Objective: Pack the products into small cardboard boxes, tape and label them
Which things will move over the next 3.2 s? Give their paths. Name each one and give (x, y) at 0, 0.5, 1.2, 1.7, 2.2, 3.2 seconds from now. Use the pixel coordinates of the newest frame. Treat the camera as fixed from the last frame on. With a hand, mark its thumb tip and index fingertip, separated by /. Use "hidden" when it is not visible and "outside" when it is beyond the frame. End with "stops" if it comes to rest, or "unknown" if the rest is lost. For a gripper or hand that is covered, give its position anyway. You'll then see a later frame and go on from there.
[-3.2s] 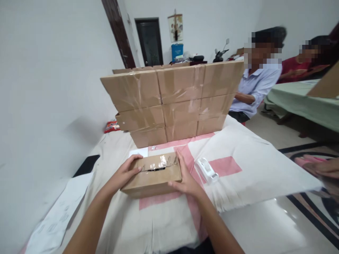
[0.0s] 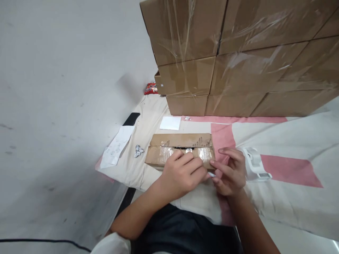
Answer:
small taped cardboard box: (179, 149) (179, 149) (175, 146) stops
small metal blade: (211, 174) (214, 166) (211, 151) (204, 156) (202, 156) (201, 159)
left hand: (209, 171)/(200, 173) (214, 169)/(210, 163) (194, 159)/(186, 142) (194, 159)/(186, 143) stops
right hand: (212, 177)/(210, 162) (216, 174)/(211, 172) (215, 150)/(212, 156) (207, 154)/(206, 160) (203, 155)/(202, 158) (202, 160)/(200, 163)

